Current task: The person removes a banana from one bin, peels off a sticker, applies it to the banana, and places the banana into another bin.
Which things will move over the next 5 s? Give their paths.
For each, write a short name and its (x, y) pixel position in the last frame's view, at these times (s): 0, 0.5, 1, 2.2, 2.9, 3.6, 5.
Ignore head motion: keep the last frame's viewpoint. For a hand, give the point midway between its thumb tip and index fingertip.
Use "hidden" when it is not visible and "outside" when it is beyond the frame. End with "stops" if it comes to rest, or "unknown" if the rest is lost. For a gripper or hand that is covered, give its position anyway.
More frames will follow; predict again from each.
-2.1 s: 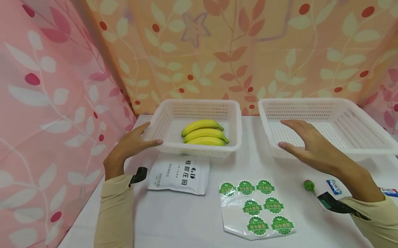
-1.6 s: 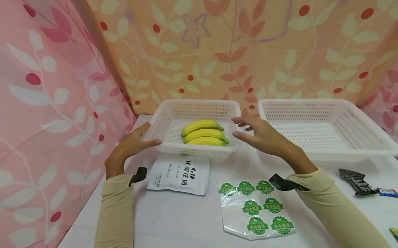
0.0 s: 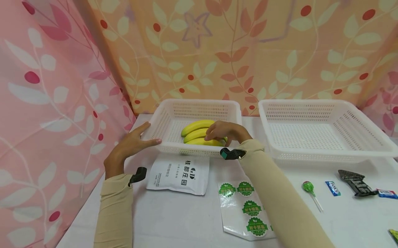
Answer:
yellow banana: (205, 142) (205, 140) (210, 125) (246, 165) stops
left hand: (153, 131) (153, 131) (153, 131) (153, 131) (164, 131) (233, 190) (226, 193)
right hand: (205, 138) (207, 141) (217, 128) (251, 167) (252, 162) (253, 162) (247, 165)

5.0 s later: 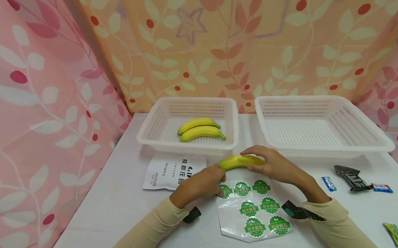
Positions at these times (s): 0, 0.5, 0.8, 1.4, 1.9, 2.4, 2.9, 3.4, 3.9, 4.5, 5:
yellow banana: (244, 161) (244, 159) (244, 159) (244, 159) (244, 159) (244, 159) (244, 159) (244, 159) (243, 162) (244, 166) (243, 169)
round green sticker: (225, 192) (225, 192) (225, 192) (230, 182) (231, 183) (234, 179) (240, 168) (237, 169) (241, 160) (241, 162) (238, 165)
left hand: (224, 192) (225, 193) (229, 185) (230, 182) (230, 182) (228, 185) (234, 178) (234, 170) (235, 163) stops
right hand: (244, 163) (233, 180) (232, 187) (231, 191) (230, 190) (240, 179) (247, 171) (241, 174) (245, 160) (246, 162) (244, 165)

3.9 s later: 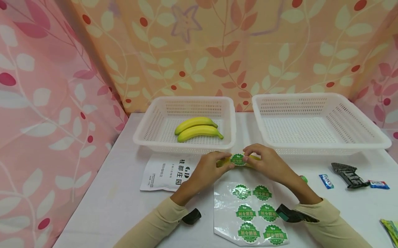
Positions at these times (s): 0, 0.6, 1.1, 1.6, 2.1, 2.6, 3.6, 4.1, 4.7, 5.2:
yellow banana: (241, 161) (242, 166) (241, 169) (241, 168) (241, 168) (242, 171) (279, 159) (319, 144) (319, 139) (308, 125)
round green sticker: (238, 160) (238, 161) (236, 165) (236, 166) (236, 167) (236, 169) (277, 157) (322, 143) (322, 137) (309, 123)
left hand: (233, 162) (233, 165) (233, 164) (233, 166) (233, 169) (232, 171) (234, 163) (259, 159) (271, 137) (270, 137)
right hand: (243, 160) (244, 161) (242, 165) (234, 169) (235, 170) (238, 170) (286, 160) (332, 147) (333, 142) (319, 128)

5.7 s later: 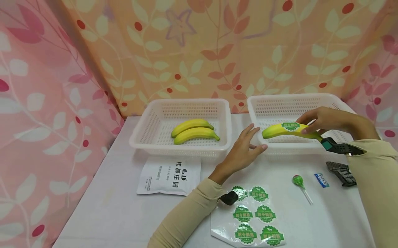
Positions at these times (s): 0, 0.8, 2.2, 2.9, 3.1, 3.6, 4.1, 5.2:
yellow banana: (291, 130) (291, 140) stops
round green sticker: (290, 127) (287, 138) stops
left hand: (264, 137) (264, 137) (265, 140) (220, 131) (185, 122) (139, 128) (139, 134) (139, 134)
right hand: (300, 130) (299, 138) (275, 146) (274, 145) (274, 145) (274, 145) (274, 145) (220, 125)

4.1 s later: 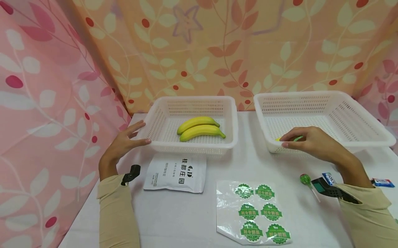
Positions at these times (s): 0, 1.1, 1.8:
right hand: (281, 144) (226, 123) (204, 123)

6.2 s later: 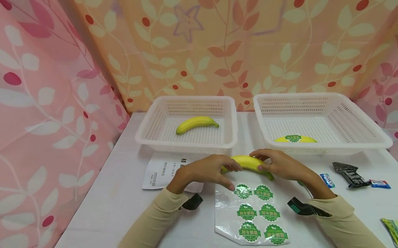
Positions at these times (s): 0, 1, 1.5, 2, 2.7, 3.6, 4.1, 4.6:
round green sticker: (243, 192) (243, 192) (243, 192) (243, 184) (240, 182) (247, 168) (243, 166) (246, 160)
left hand: (238, 181) (240, 191) (241, 185) (240, 180) (240, 181) (245, 172) (240, 166) (242, 162)
right hand: (253, 164) (254, 163) (245, 186) (243, 189) (246, 190) (253, 172) (249, 166) (251, 161)

